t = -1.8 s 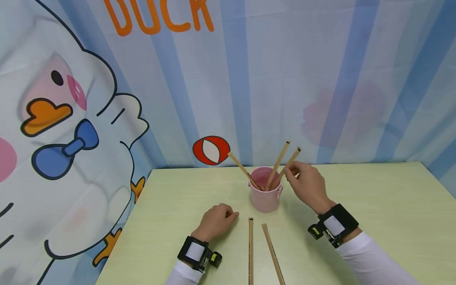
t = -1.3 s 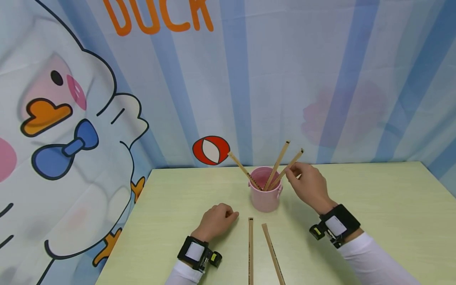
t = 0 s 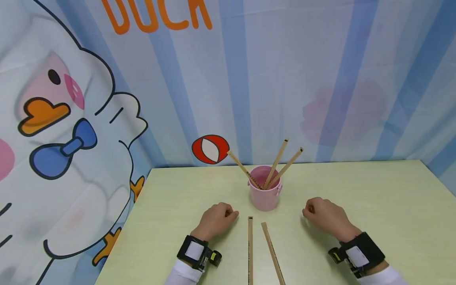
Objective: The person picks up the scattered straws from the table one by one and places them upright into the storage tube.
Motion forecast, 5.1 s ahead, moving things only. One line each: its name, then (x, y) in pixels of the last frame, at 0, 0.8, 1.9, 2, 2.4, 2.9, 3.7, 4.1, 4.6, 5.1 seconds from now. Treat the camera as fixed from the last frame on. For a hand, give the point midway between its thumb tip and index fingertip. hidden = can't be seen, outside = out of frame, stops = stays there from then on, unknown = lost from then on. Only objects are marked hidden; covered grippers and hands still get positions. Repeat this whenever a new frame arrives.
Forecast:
brown paper-wrapped straw: (250, 253) (250, 253) (250, 253) (250, 253) (250, 254) (247, 253) (238, 243) (234, 239) (234, 229) (232, 216)
left hand: (235, 211) (235, 211) (245, 222) (245, 224) (247, 227) (243, 226) (233, 214) (230, 207) (226, 197) (221, 188)

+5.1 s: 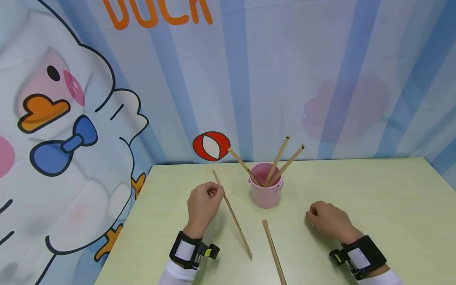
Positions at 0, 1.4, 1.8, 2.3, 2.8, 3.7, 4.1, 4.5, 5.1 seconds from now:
brown paper-wrapped straw: (232, 214) (234, 188) (228, 172) (224, 160) (226, 158) (240, 166) (241, 168) (243, 171) (246, 174)
left hand: (222, 186) (222, 165) (217, 155) (213, 148) (215, 147) (227, 155) (230, 158) (233, 162) (239, 167)

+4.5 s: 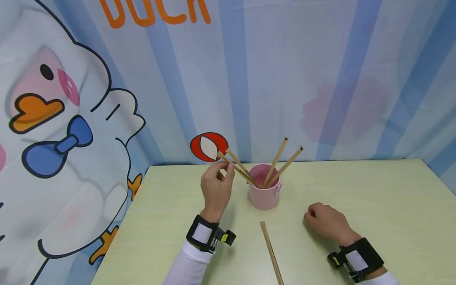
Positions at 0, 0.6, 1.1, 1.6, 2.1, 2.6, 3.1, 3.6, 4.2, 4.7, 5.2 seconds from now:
left hand: (231, 163) (237, 168) (240, 169) (240, 171) (238, 184) (234, 197) (232, 208) stops
right hand: (303, 213) (303, 213) (304, 212) (304, 212) (304, 212) (304, 212) (304, 213) (300, 215) (283, 226) (274, 242) (271, 247)

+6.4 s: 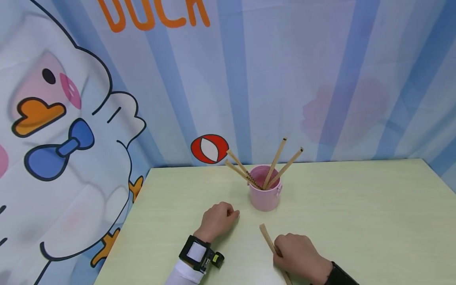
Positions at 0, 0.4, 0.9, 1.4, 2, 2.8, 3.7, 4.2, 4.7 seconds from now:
brown paper-wrapped straw: (277, 256) (278, 254) (282, 246) (284, 235) (290, 193) (296, 155) (293, 144) (282, 153) (277, 161)
right hand: (274, 249) (275, 244) (276, 231) (277, 217) (289, 179) (296, 148) (292, 141) (281, 152) (276, 163)

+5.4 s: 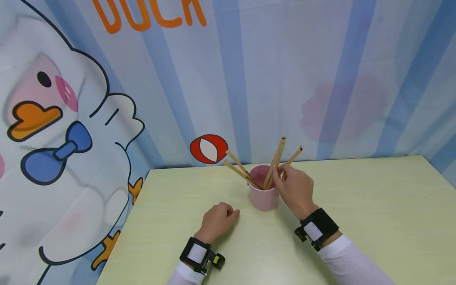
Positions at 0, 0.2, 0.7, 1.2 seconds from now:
right hand: (272, 170) (272, 171) (274, 171) (297, 177)

